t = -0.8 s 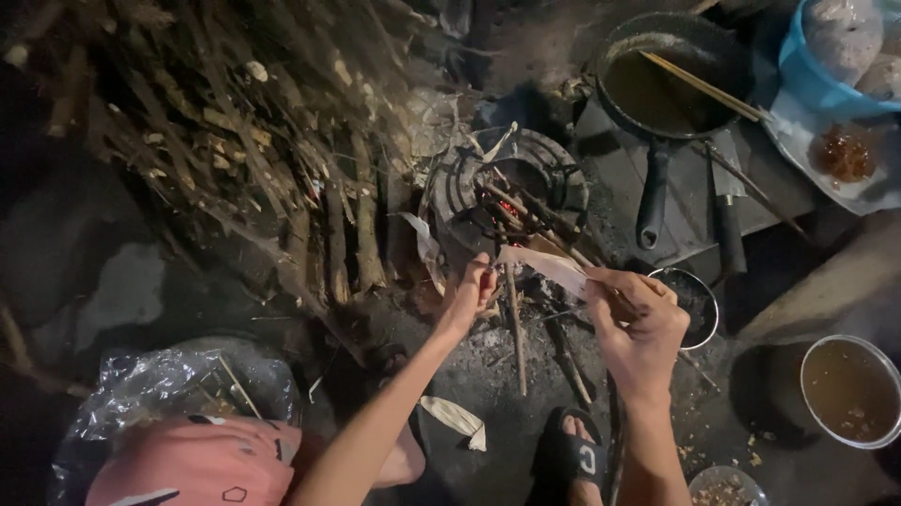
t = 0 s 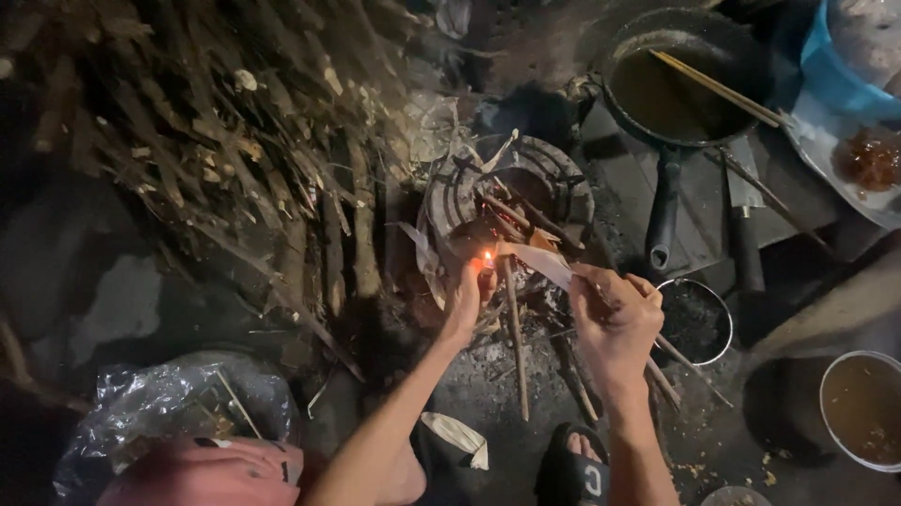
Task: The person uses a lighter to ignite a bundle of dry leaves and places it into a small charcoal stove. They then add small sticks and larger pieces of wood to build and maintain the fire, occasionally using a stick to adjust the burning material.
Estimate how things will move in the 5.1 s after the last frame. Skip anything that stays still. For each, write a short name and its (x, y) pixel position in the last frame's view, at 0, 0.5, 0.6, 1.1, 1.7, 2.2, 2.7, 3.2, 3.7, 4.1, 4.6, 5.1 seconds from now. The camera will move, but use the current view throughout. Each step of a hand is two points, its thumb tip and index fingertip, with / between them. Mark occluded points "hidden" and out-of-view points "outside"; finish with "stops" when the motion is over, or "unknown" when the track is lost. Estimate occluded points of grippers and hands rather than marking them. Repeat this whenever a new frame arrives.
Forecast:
small red lighter: (487, 277) (483, 280) (482, 280) (481, 279) (480, 279) (480, 281) (480, 280) (478, 281) (473, 280) (482, 300) (515, 343) (516, 344)
pale dry leaf kindling: (543, 263) (540, 261) (535, 263) (530, 266) (526, 270) (526, 271) (526, 271) (533, 270) (539, 237) (534, 226) (544, 221) (550, 209)
thin straight wooden stick: (517, 339) (517, 339) (517, 339) (517, 339) (517, 339) (517, 339) (517, 339) (517, 339) (517, 339) (517, 339) (515, 312) (514, 310)
left hand: (481, 262)/(495, 289) (477, 267)/(494, 287) (478, 264)/(494, 288) (476, 261)/(491, 289) (478, 262)/(495, 291) (473, 264)/(491, 294) (478, 263)/(493, 296) (474, 262)/(460, 271) (456, 253)/(485, 286) (510, 295)/(497, 304) (530, 340)/(512, 340) (524, 349)/(511, 345)
right hand: (580, 280)/(576, 272) (571, 278)/(568, 272) (564, 280)/(563, 276) (560, 281)/(557, 275) (556, 280)/(552, 275) (556, 283)/(551, 275) (556, 283)/(551, 273) (558, 284)/(560, 274) (567, 243)/(563, 239) (556, 229)/(560, 232) (568, 232)/(563, 226) (579, 225)/(572, 217)

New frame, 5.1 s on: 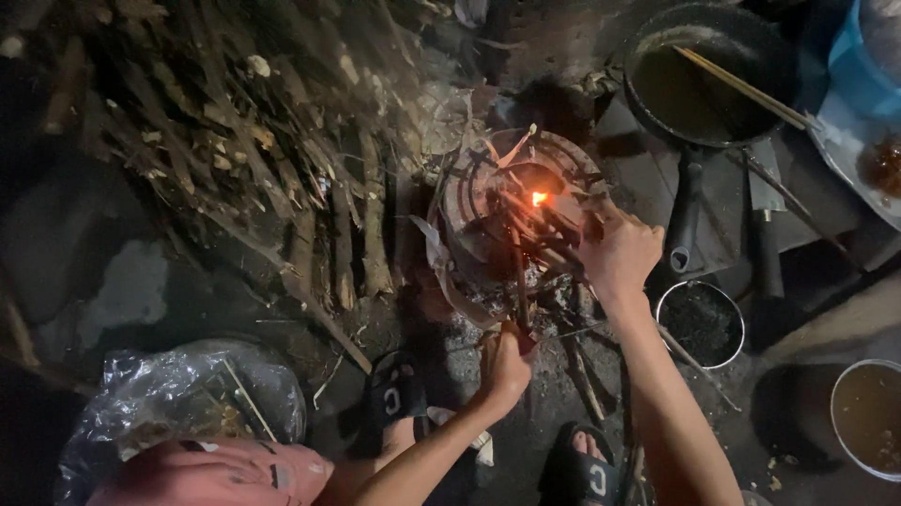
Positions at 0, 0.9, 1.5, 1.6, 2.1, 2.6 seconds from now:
pale dry leaf kindling: (565, 207) (547, 205) (532, 209) stops
left hand: (533, 346)/(520, 342) (512, 333)/(524, 347) (528, 345)/(529, 338) (532, 350)/(523, 338) (521, 340)/(526, 336) (513, 334)/(529, 338)
right hand: (594, 223)/(587, 215) (584, 200)/(563, 200) (535, 202)/(562, 206) (522, 202)/(551, 201) (554, 200)/(549, 202) (556, 195)/(554, 187)

